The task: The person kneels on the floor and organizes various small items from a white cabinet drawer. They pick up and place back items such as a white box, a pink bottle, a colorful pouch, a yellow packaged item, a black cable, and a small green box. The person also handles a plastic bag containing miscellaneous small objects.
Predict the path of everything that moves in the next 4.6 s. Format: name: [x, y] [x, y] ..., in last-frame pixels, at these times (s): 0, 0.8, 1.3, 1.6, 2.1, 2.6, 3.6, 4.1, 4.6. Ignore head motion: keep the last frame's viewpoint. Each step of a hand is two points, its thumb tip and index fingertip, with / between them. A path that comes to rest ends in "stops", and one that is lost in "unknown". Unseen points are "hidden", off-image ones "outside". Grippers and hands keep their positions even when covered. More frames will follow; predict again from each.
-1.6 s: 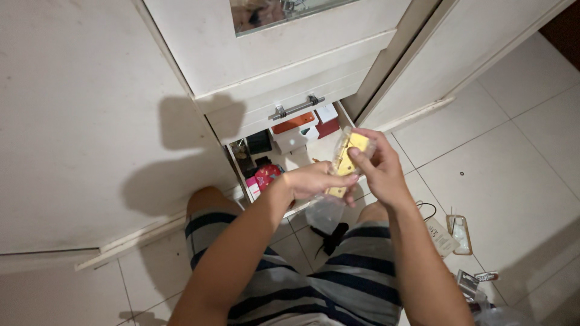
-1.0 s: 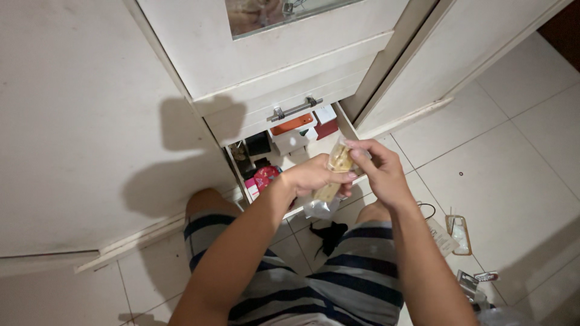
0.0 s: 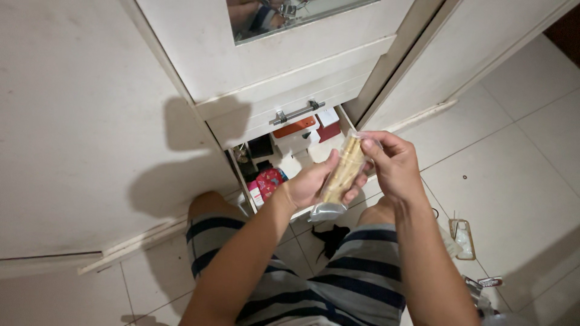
yellow item in clear plastic bag: [342, 174] [329, 191] [335, 183] [346, 172] [345, 173] [330, 157] [300, 171] [293, 182] [293, 182]
left hand: [333, 147]/[367, 167] [337, 145]/[363, 159] [343, 158]/[350, 160] [343, 151]/[343, 146] [348, 152]/[349, 149] [320, 131]/[319, 132] [303, 215]/[299, 217] [294, 216]/[293, 215] [299, 218]/[306, 213]
right hand: [364, 141]/[358, 136] [353, 151]/[350, 154] [360, 154]/[358, 158] [363, 152]/[364, 152] [354, 159]/[354, 152] [348, 142]/[353, 146] [295, 185]/[297, 183] [434, 209]/[434, 210] [423, 224]/[426, 232]

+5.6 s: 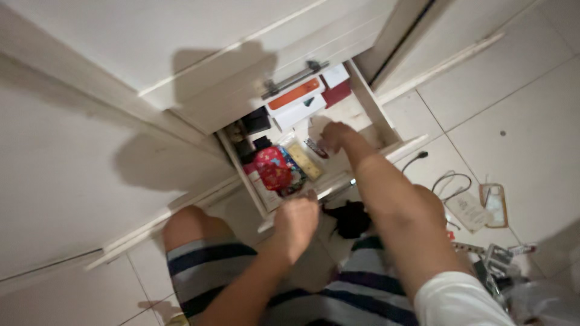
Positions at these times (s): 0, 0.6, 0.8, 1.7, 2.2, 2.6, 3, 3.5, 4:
silver wristwatch: [432, 234] [432, 234] [432, 231] [386, 179] [288, 156] [271, 161] [271, 163] hidden hidden
left hand: [310, 204]/[310, 194] [301, 210]/[311, 199] [311, 211]/[311, 198] [381, 191]/[380, 171] [262, 156]/[290, 159] [270, 153]/[273, 149] [277, 162]/[262, 153] [264, 173]/[261, 169] [283, 180]/[275, 172]
right hand: [318, 146]/[328, 148] [428, 232]/[437, 237] [418, 230]/[429, 237] [398, 157]/[384, 152] [290, 133]/[286, 124] [279, 142]/[280, 132] [357, 146]/[352, 138] [465, 218]/[455, 214] [417, 254]/[432, 260]

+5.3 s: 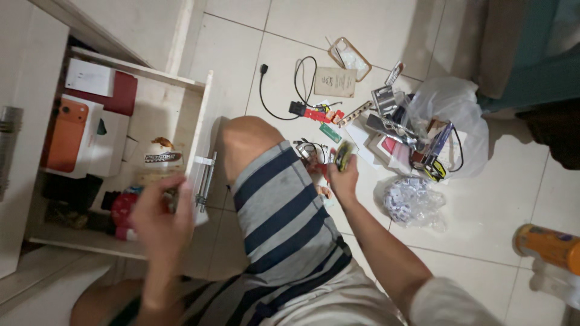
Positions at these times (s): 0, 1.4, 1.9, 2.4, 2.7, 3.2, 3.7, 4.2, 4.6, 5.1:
stack of yellow and black stickers: [343, 156] [342, 143] [322, 132] [296, 125] [233, 125] [127, 139] [136, 148] stops
beige printed card: [334, 82] [334, 82] [334, 82] [334, 82] [334, 82] [333, 85] [332, 88] [330, 90] [331, 77] [159, 70]
left hand: [192, 182]/[187, 174] [340, 132]/[351, 134] [323, 126]/[331, 124] [296, 126]/[302, 116] [229, 130]/[232, 113] [109, 229]/[106, 220] [144, 209]/[133, 199] [186, 184]/[162, 177] [186, 179]/[160, 172] [180, 183]/[159, 176]
right hand: [332, 160]/[339, 150] [359, 139]/[379, 128] [356, 140]/[369, 136] [314, 144]/[321, 130] [235, 141]/[232, 129] [132, 135]/[135, 116] [266, 68]/[269, 62] [335, 96]/[358, 88] [348, 85]/[357, 76] [144, 44]/[143, 38]

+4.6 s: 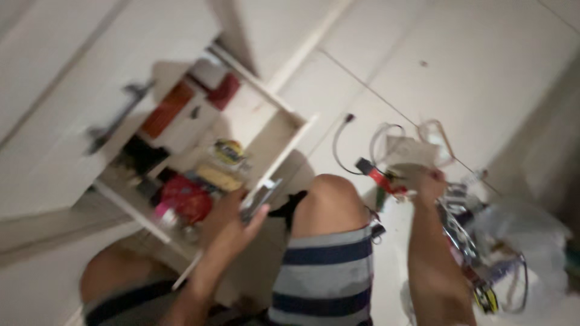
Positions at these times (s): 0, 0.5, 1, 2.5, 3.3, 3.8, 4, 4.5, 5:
beige printed card: [410, 153] [275, 104] [246, 146] [238, 151] stops
clear phone case with brown rim: [436, 141] [436, 141] [436, 141] [405, 87] [162, 176] [137, 185] stops
silver bracelet in black packet: hidden hidden hidden hidden hidden hidden hidden [457, 219] [442, 208]
left hand: [266, 206]/[245, 190] [258, 207]/[241, 192] [251, 210]/[240, 195] [252, 216]/[237, 200] [268, 200]/[261, 187] [259, 210]/[252, 198] [253, 208]/[242, 200] [272, 204]/[253, 190] [323, 205]/[320, 188]
right hand: [428, 169]/[440, 164] [284, 86]/[286, 81] [225, 142]/[229, 127] [393, 112]/[397, 112] [157, 182]/[156, 169] [181, 198]/[178, 184] [340, 140]/[338, 135] [445, 216]/[458, 211] [443, 201]/[449, 195]

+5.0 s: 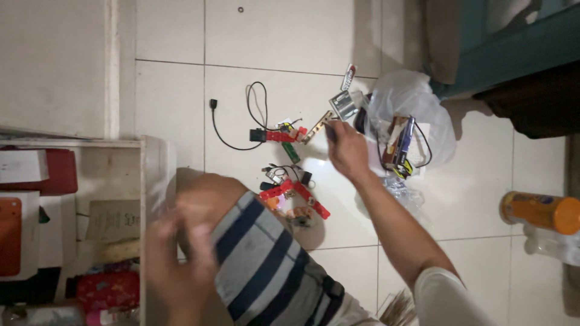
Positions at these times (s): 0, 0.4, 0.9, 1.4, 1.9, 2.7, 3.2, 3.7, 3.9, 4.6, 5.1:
silver bracelet in black packet: [333, 134] [287, 153] [277, 160] [259, 163] outside outside outside outside outside outside outside
white card with eye picture: hidden [422, 137] [399, 139] [294, 135] outside outside outside outside outside outside outside
blue and brown cardboard box: [400, 141] [400, 141] [415, 126] [319, 111] [37, 308] [111, 151] [198, 71] [146, 93] stops
single yellow and black sticker: [404, 168] [404, 168] [374, 169] [332, 169] [155, 288] outside [146, 299] [133, 279] [131, 268] [69, 272] [69, 272]
thin black headband: [427, 145] [427, 145] [374, 147] [282, 170] outside [83, 324] [83, 305] [32, 311] [32, 317] [92, 323] [67, 323]
left hand: [211, 227]/[193, 216] [299, 166]/[296, 161] [283, 156]/[286, 150] [265, 166]/[265, 148] [116, 301]/[89, 293] outside outside outside outside outside outside
right hand: [327, 132]/[329, 122] [376, 116]/[383, 110] [404, 139]/[417, 139] [330, 127]/[327, 116] [112, 267]/[103, 247] [162, 142]/[149, 144] [209, 78]/[209, 81] [129, 281]/[116, 262] [126, 281]/[114, 264] [94, 221]/[88, 200] [80, 300]/[73, 281]

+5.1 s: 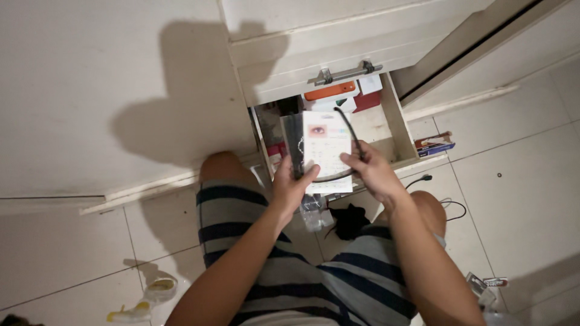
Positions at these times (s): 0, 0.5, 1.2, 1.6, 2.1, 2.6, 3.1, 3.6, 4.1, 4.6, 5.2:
silver bracelet in black packet: [299, 163] [289, 175] [267, 190] [281, 163] [275, 188] [282, 173] [334, 129] [308, 148] [287, 163] stops
white card with eye picture: [327, 152] [317, 165] [297, 180] [310, 146] [328, 137] [288, 159] stops
thin black headband: [355, 158] [349, 152] [308, 113] [307, 117] [306, 122] [305, 126] stops
left hand: [318, 168]/[311, 155] [308, 196]/[292, 171] [289, 210]/[274, 188] [302, 178]/[284, 157] [273, 191]/[276, 179] [283, 177]/[277, 164] [311, 192]/[306, 178] [296, 203]/[309, 196] [303, 198]/[304, 198] [317, 177]/[323, 165] [503, 260]/[511, 249]
right hand: [343, 156]/[341, 147] [385, 138]/[373, 142] [302, 123]/[312, 118] [335, 142]/[326, 141] [347, 141]/[348, 137] [303, 151]/[309, 152] [338, 132]/[337, 128] [316, 147]/[316, 149] [307, 159]/[306, 154] [470, 224]/[466, 220] [408, 294]/[418, 291]

